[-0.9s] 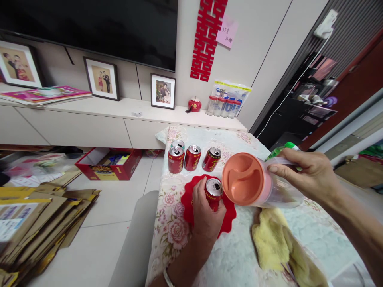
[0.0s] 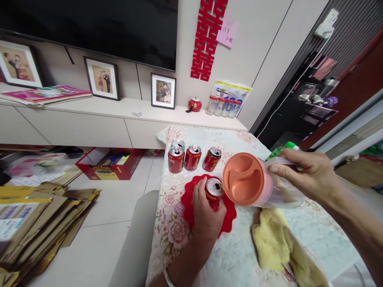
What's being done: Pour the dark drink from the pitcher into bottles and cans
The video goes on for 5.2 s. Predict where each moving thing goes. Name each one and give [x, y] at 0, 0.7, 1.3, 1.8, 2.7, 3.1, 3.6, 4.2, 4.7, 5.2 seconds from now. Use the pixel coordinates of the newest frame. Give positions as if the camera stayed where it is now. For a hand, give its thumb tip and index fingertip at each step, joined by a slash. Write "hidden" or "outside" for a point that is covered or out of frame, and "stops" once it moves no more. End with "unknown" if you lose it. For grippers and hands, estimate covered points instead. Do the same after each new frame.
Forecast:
clear pitcher with orange lid: [262, 182] [262, 182] [261, 182] [261, 183] [259, 183] [256, 183] [259, 173] [260, 170] [258, 172] [262, 172]
right hand: [266, 166]/[288, 175] [267, 166]/[289, 175] [267, 167]/[288, 176] [266, 167]/[286, 176] [263, 169]/[282, 177] [261, 168]/[281, 178] [289, 155]/[293, 171] [293, 160]/[295, 175] [289, 166]/[290, 182] unknown

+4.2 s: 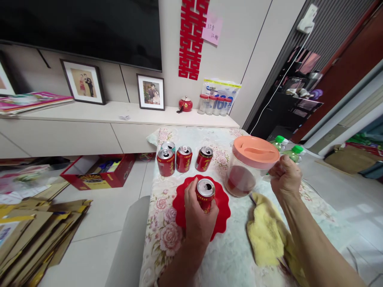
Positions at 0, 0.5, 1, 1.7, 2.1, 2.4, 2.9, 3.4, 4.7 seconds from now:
red drink can: [205, 195] [205, 195] [205, 195] [204, 195] [202, 195] [203, 195] [206, 195] [207, 196] [225, 218]
yellow cloth: [271, 234] [271, 234] [271, 234] [256, 228] [218, 200] [217, 199] [233, 184] [221, 197] [255, 228]
left hand: [207, 199]/[197, 179] [207, 198]/[197, 179] [206, 200]/[197, 179] [209, 200]/[195, 180] [207, 196]/[196, 181] [208, 197]/[198, 181] [214, 199]/[198, 182] [215, 200]/[202, 182] [228, 223]/[217, 195]
right hand: [280, 154]/[284, 169] [278, 161]/[280, 176] unknown

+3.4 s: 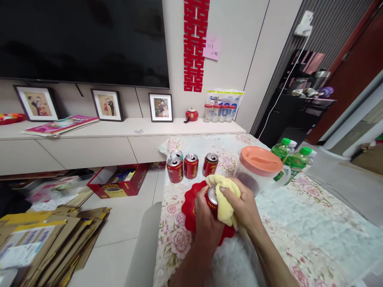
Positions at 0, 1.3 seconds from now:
red drink can: [213, 200] [229, 219]
yellow cloth: [225, 199] [264, 232]
left hand: [221, 204]/[208, 187] [229, 222]/[221, 198]
right hand: [220, 187]/[220, 183] [248, 244]/[252, 219]

